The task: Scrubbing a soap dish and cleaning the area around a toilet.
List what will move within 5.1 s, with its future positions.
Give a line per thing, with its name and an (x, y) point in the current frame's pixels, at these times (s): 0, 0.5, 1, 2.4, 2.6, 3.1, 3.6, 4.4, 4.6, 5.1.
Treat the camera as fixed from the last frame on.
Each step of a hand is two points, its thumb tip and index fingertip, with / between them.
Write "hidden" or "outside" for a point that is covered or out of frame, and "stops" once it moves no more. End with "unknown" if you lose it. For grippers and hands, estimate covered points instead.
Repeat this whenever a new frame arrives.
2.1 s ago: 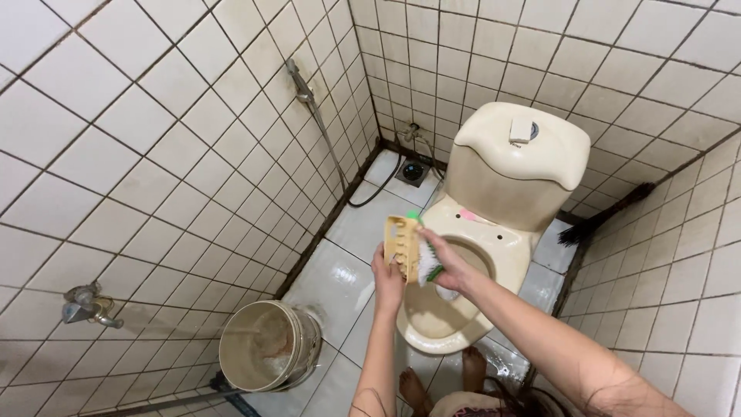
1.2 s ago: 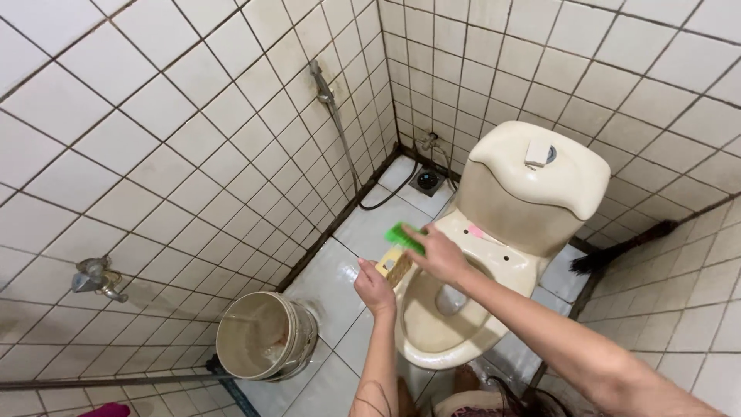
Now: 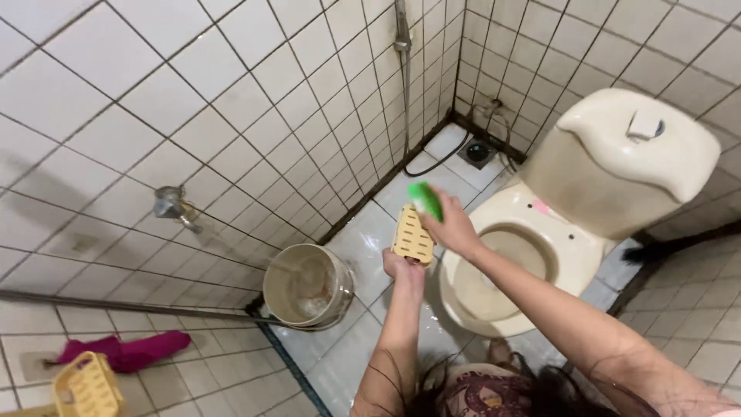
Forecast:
yellow slotted soap dish: (413, 236) (405, 227) (390, 250) hidden (404, 251) (396, 248) (409, 228) (415, 254) (408, 254) (413, 265)
green scrub brush: (426, 203) (428, 204) (409, 220) (382, 231) (403, 211) (398, 231) (404, 241) (433, 227) (413, 240) (423, 236)
left hand: (386, 244)/(398, 229) (375, 236)/(393, 230) (362, 238)/(374, 236) (376, 240)/(394, 248) (369, 243)/(390, 247) (369, 236)/(388, 242) (371, 233)/(387, 242) (383, 245)/(399, 254) (381, 246)/(398, 253) (376, 248)/(395, 256)
right hand: (420, 219)/(423, 186) (421, 195)/(414, 196) (401, 230)/(408, 204) (386, 243)/(398, 214) (397, 234)/(394, 202) (404, 243)/(398, 213) (407, 253)/(402, 223) (426, 247)/(420, 220) (417, 258)/(411, 230) (415, 247)/(407, 221)

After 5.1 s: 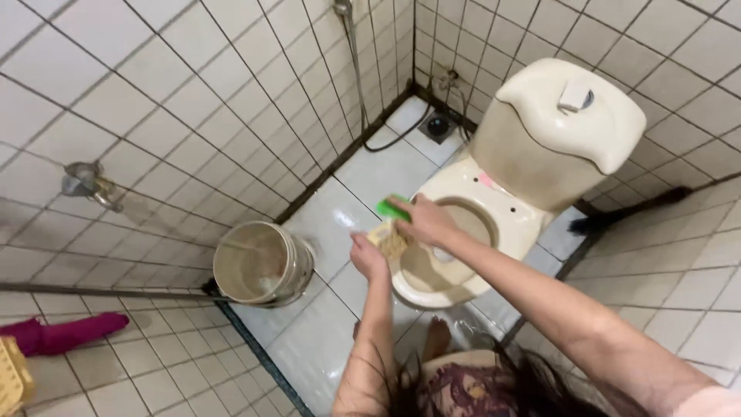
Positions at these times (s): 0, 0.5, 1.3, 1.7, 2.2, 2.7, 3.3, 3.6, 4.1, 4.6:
yellow slotted soap dish: (388, 241) (384, 236) (428, 213) (432, 206) (448, 208) (463, 210) (434, 199) (435, 208) (436, 223) (444, 210)
green scrub brush: (395, 212) (395, 203) (467, 201) (453, 199) (457, 212) (425, 189) (482, 205) (427, 191) (475, 197) (480, 207)
left hand: (348, 227)/(369, 232) (356, 235)/(370, 220) (392, 200)/(410, 207) (448, 216)/(446, 206) (455, 217)/(452, 204) (406, 185)/(422, 181) (403, 186)/(420, 181) (420, 205)/(432, 193) (421, 222)/(430, 202) (423, 226)/(440, 215)
right hand: (388, 224)/(377, 197) (390, 232)/(381, 194) (459, 187)/(450, 195) (451, 205)/(453, 177) (454, 220)/(462, 184) (423, 201)/(440, 168) (470, 198)/(473, 189) (425, 205)/(442, 173) (456, 205)/(474, 183) (458, 217)/(483, 193)

